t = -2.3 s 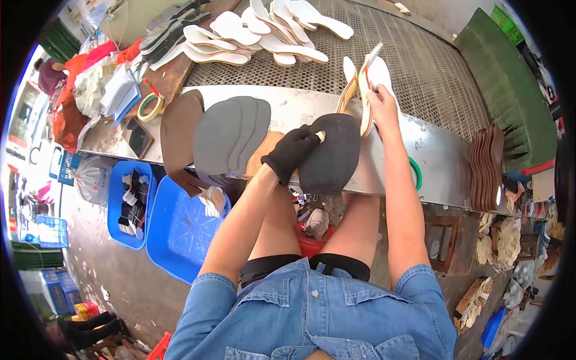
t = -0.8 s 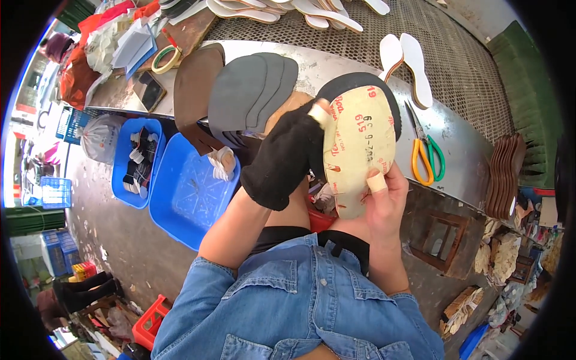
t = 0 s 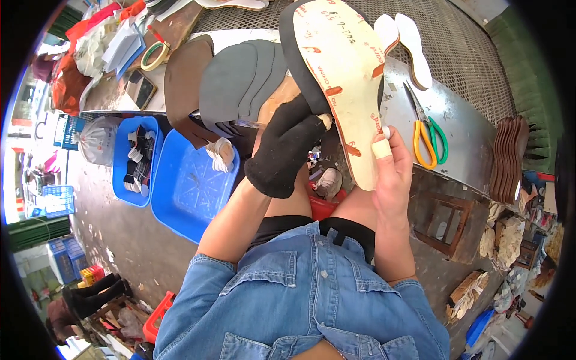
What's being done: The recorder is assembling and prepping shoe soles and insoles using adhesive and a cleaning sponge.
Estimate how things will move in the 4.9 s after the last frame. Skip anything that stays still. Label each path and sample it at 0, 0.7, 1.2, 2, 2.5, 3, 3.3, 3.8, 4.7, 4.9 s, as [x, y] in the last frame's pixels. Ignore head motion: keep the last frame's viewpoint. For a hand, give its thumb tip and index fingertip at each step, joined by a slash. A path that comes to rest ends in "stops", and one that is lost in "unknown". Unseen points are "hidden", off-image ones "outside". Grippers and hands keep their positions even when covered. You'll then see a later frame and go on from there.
white insole board with printed underside: [347, 85] [364, 99] [358, 119] [376, 131] [375, 134] [359, 127] [364, 127] [345, 104] [349, 105] [355, 106]
brown leather cover with gray backing: [311, 76] [369, 83] [360, 103] [362, 112] [360, 117] [359, 110] [367, 110] [345, 90] [366, 130] [369, 134]
left hand: [323, 121]/[340, 105] [342, 136]/[340, 116] [255, 14]/[310, 9] [350, 155]/[347, 143] [356, 158]/[345, 149] [334, 97]/[340, 85] [329, 97]/[344, 100] [315, 96]/[331, 89] [339, 122]/[339, 105] [342, 123]/[343, 108]
right hand: [379, 138]/[370, 135] [379, 134]/[375, 110] [369, 157]/[363, 135] [395, 140]/[386, 113] [391, 142]/[385, 115] [374, 145]/[368, 118] [373, 143]/[368, 122] [356, 158]/[357, 131] [373, 110]/[381, 124] [383, 115]/[386, 129]

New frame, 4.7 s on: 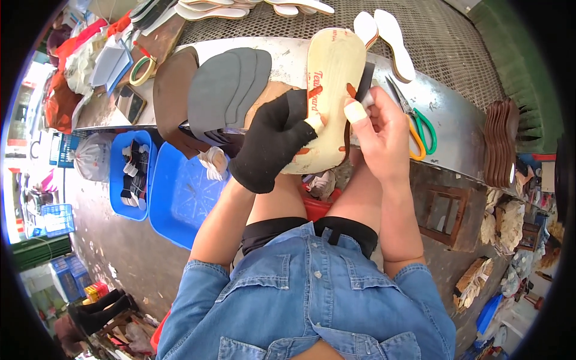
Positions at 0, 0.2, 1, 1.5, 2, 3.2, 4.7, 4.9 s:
white insole board with printed underside: [328, 103] [333, 103] [331, 114] [331, 123] [335, 148] [311, 86] [339, 117] [326, 108]
brown leather cover with gray backing: [347, 126] [349, 130] [354, 139] [344, 149] [347, 168] [315, 65] [348, 139] [334, 135]
left hand: [319, 120]/[319, 104] [322, 121]/[322, 107] [327, 124]/[330, 109] [319, 127]/[327, 112] [320, 156]/[323, 103] [292, 80]/[305, 68] [300, 131]/[317, 107] [327, 117]/[334, 106]
right hand: [351, 106]/[361, 118] [362, 109]/[366, 123] [352, 107]/[341, 117] [353, 115]/[338, 125] [412, 110]/[418, 96] [358, 133]/[370, 122] [361, 131]/[364, 115] [352, 115]/[359, 107]

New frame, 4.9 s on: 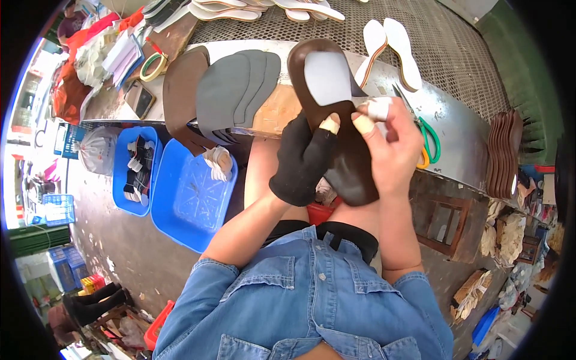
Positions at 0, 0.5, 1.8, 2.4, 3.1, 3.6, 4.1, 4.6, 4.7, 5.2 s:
white insole board with printed underside: [335, 112] [339, 122] [348, 140] [338, 154] [285, 161] [281, 183] [277, 167] [275, 151] [281, 117] [337, 136]
brown leather cover with gray backing: [342, 139] [342, 166] [347, 175] [331, 180] [266, 169] [263, 194] [256, 169] [255, 151] [265, 113] [335, 119]
left hand: [336, 121]/[343, 111] [330, 118]/[333, 108] [342, 135]/[349, 111] [350, 140]/[349, 130] [342, 155]/[333, 104] [325, 150]/[318, 105] [346, 184]/[333, 117] [346, 181]/[340, 107] [330, 151]/[326, 106] [325, 139]/[326, 118]
right hand: [360, 120]/[367, 113] [348, 142]/[352, 136] [356, 121]/[356, 118] [377, 127]/[370, 129] [365, 113]/[359, 127] [361, 129]/[351, 135] [358, 133]/[351, 140] [366, 132]/[352, 139] [374, 135]/[364, 133] [352, 133]/[353, 113]

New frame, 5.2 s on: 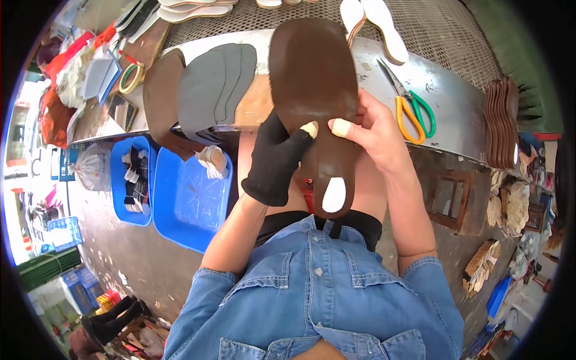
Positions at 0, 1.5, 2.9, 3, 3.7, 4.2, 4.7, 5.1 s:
white insole board with printed underside: [322, 121] [299, 78] [299, 109] [313, 114] [315, 90] [319, 95] [321, 99] [321, 111]
brown leather cover with gray backing: [318, 103] [302, 79] [316, 102] [330, 103] [328, 96] [330, 104] [333, 112] [332, 119]
left hand: [309, 125]/[309, 104] [312, 114]/[296, 90] [271, 72]/[303, 66] [284, 70]/[316, 70] [320, 119]/[295, 77] [315, 119]/[292, 60] [328, 126]/[301, 79] [334, 131]/[305, 104]
right hand: [338, 116]/[337, 95] [319, 124]/[330, 99] [331, 128]/[324, 117] [325, 126]/[317, 119] [325, 114]/[329, 112] [367, 105]/[375, 98] [365, 113]/[372, 106] [360, 108]/[367, 93]

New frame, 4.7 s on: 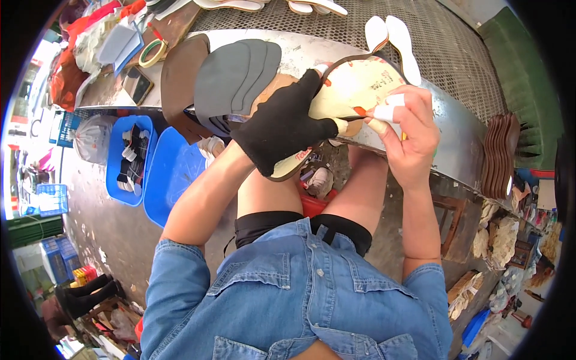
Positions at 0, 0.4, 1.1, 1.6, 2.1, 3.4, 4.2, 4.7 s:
white insole board with printed underside: [337, 103] [335, 114] [321, 113] [341, 114] [336, 110] [334, 121] [472, 136] [467, 136]
brown leather cover with gray backing: [347, 117] [340, 123] [332, 111] [354, 102] [352, 97] [338, 119] [473, 128] [459, 122]
brown leather cover with gray backing: [220, 79] [220, 79] [220, 79] [220, 79] [220, 79] [220, 79] [218, 73] [221, 57]
brown leather cover with gray backing: [254, 72] [254, 72] [254, 72] [254, 72] [254, 72] [254, 72] [254, 72] [228, 69]
left hand: [340, 129]/[321, 84] [344, 135]/[320, 107] [304, 82]/[318, 79] [326, 105]/[334, 98] [325, 97]/[333, 92] [339, 109]/[309, 68] [234, 83]/[228, 78] [202, 68]/[207, 55]
right hand: [375, 122]/[382, 116] [371, 116]/[379, 104] [323, 138]/[332, 135] [380, 101]/[356, 96] [354, 108]/[351, 110] [343, 159]/[346, 135] [464, 146]/[478, 147] [393, 118]/[395, 108]

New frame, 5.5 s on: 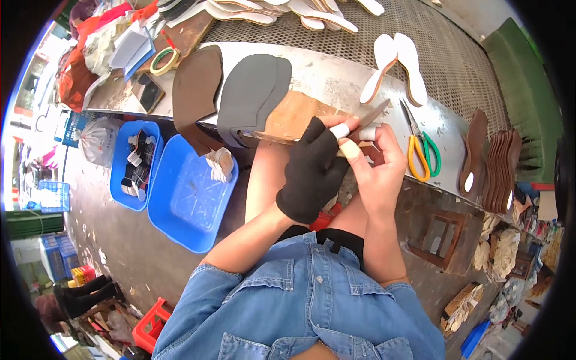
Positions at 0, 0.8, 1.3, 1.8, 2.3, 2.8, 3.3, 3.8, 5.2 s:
brown leather cover with gray backing: [367, 121] [343, 131] [424, 151] [469, 205] [389, 157] [304, 140] [311, 163] [345, 148] [338, 120]
brown leather cover with gray backing: [363, 119] [339, 131] [233, 111] [203, 97] [227, 94] stops
white insole board with printed underside: [380, 67] [380, 67] [380, 67] [380, 67] [380, 67] [380, 67] [364, 88] [381, 112] [344, 151]
left hand: [342, 150]/[347, 124] [324, 142]/[325, 134] [177, 111]/[198, 95] [184, 71]/[189, 66] [218, 54]/[217, 43] [286, 133]/[295, 131] [296, 132]/[320, 130] [326, 120]/[338, 120] [316, 119]/[320, 113]
right hand: [346, 144]/[352, 135] [350, 145]/[348, 135] [465, 156]/[460, 143] [506, 205]/[504, 193] [446, 161]/[448, 151] [360, 128]/[363, 116] [396, 126]/[382, 114] [401, 158]/[390, 126] [353, 168]/[349, 150]

